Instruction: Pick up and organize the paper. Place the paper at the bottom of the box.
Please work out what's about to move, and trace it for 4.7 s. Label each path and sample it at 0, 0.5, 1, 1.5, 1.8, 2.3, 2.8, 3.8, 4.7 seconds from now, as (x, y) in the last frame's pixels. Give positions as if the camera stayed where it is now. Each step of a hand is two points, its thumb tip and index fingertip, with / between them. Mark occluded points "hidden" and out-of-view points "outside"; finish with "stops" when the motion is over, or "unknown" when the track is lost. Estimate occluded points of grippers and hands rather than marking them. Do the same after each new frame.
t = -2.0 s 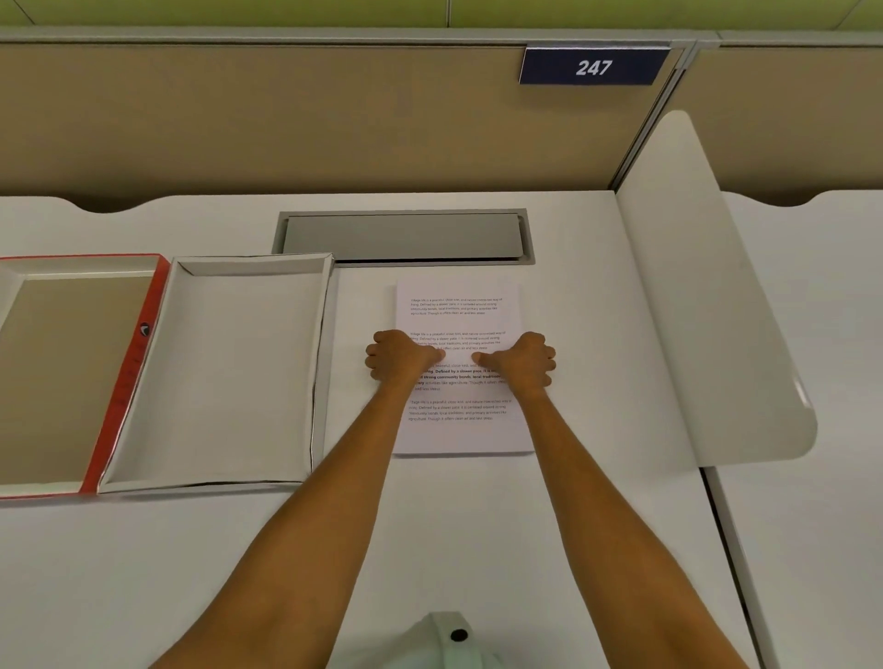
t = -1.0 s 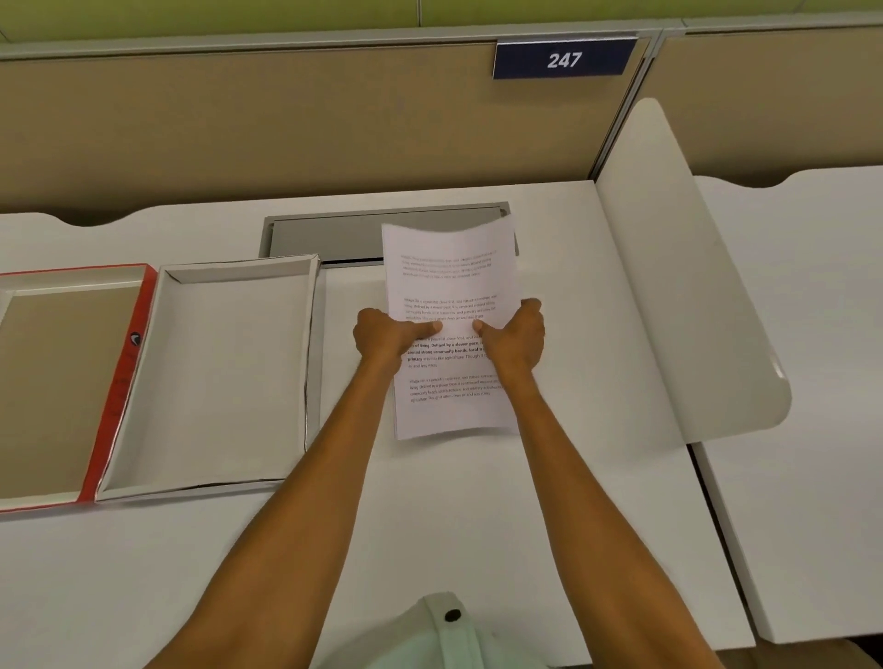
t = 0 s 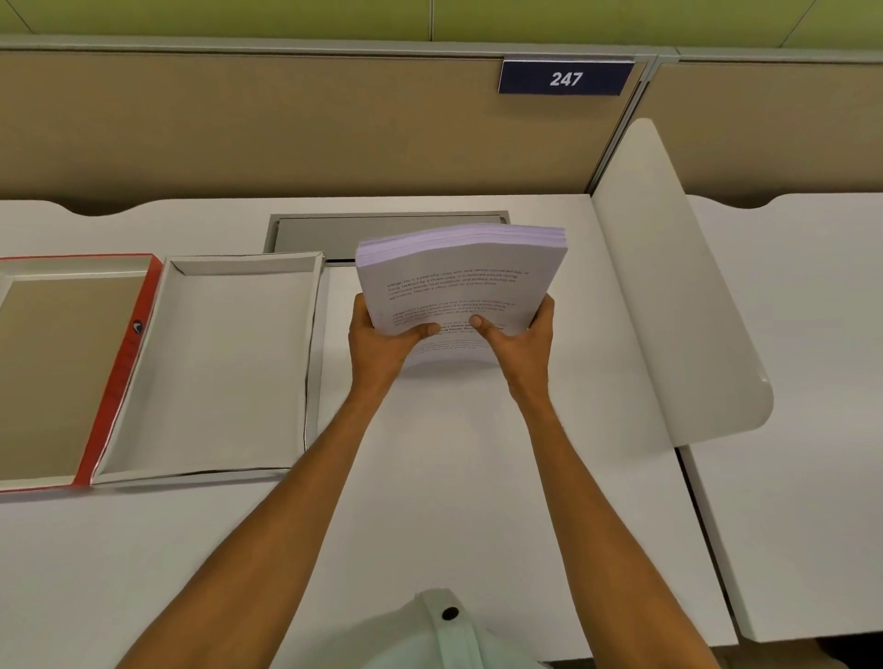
stack of printed paper: (457, 303) (455, 301) (437, 300) (372, 322) (312, 329) (203, 348) (204, 346) (219, 351) (208, 354)
left hand: (434, 321)/(386, 288) (434, 311)/(403, 285) (423, 297)/(374, 275) (357, 306)/(301, 286) (297, 318)/(242, 295) (197, 340)/(156, 317) (187, 341)/(171, 323) (193, 346)/(187, 335) (191, 366)/(172, 347)
right hand: (472, 316)/(520, 286) (466, 309)/(515, 286) (450, 290)/(500, 282) (387, 307)/(438, 298) (324, 320)/(378, 309) (221, 334)/(280, 322) (236, 339)/(274, 328) (270, 344)/(286, 341) (268, 356)/(280, 340)

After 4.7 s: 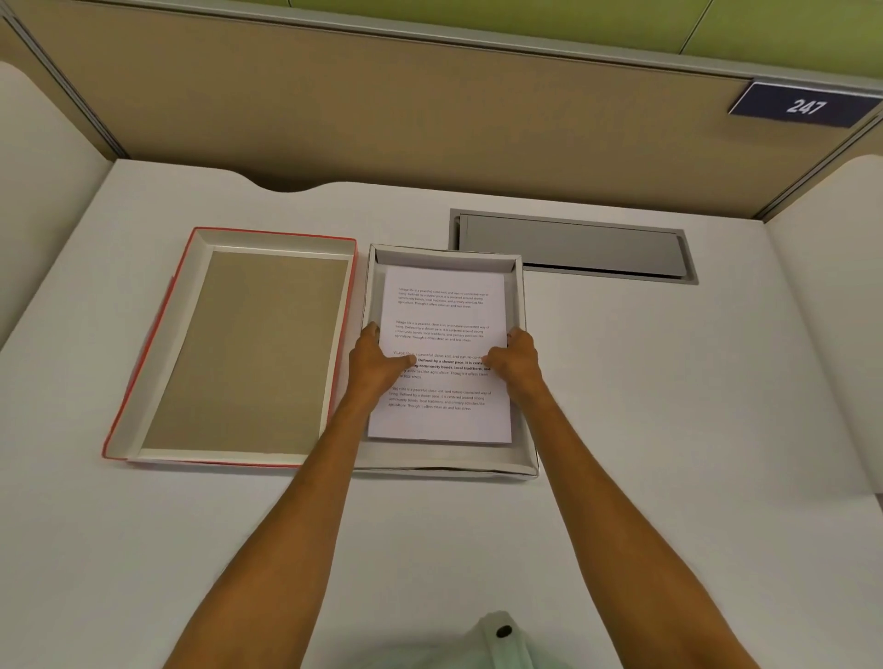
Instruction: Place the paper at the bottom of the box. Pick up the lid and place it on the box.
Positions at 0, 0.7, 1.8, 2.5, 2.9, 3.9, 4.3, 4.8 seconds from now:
red box lid: (244, 345) (244, 345) (244, 345) (244, 345) (244, 345) (225, 336) (243, 323) (277, 310)
left hand: (417, 360)/(390, 338) (430, 382)/(426, 388) (449, 452)/(454, 433) (304, 355)/(294, 346) (186, 344)/(135, 330) (123, 315)/(88, 309) (195, 290)/(131, 251) (208, 261)/(225, 273)
right hand: (487, 358)/(499, 343) (478, 303)/(484, 278) (454, 284)/(439, 268) (393, 289)/(408, 267) (334, 320)/(360, 300) (277, 300)/(305, 300) (166, 223)/(198, 252) (254, 224)/(275, 233)

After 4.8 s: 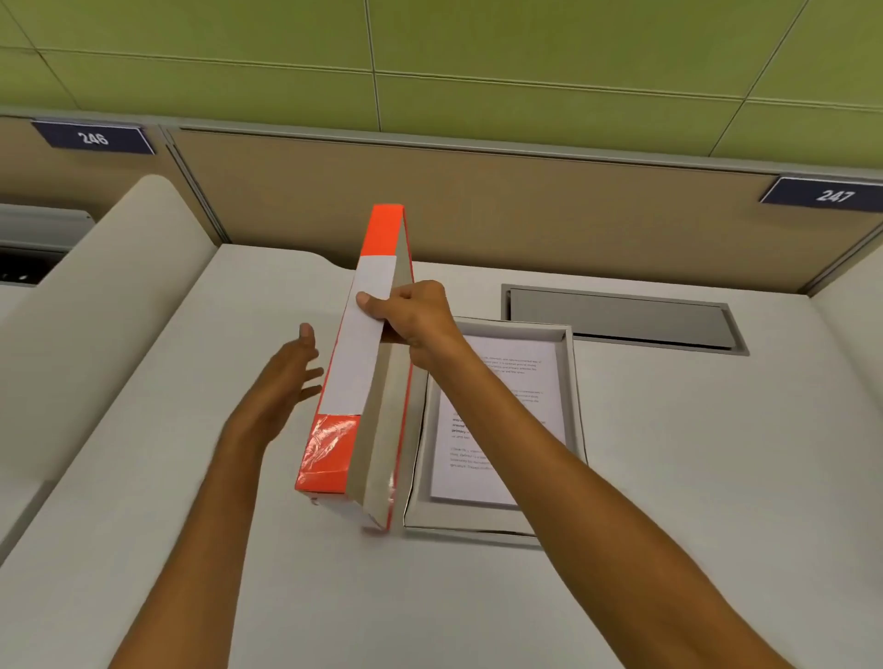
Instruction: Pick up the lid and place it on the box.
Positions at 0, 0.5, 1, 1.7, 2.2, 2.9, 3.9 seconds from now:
red box lid: (366, 370) (425, 369) (504, 411) (505, 418) stops
left hand: (316, 327)/(319, 337) (364, 365)/(384, 376) (422, 375)/(409, 351) (433, 388)/(416, 362) (433, 392)/(415, 371) (478, 404)/(453, 371) (485, 405)/(459, 370)
right hand: (359, 298)/(374, 305) (514, 298)/(501, 316) (604, 371)/(577, 389) (590, 396)/(581, 392) (584, 393)/(582, 394) (522, 416)/(552, 379) (530, 416)/(564, 379)

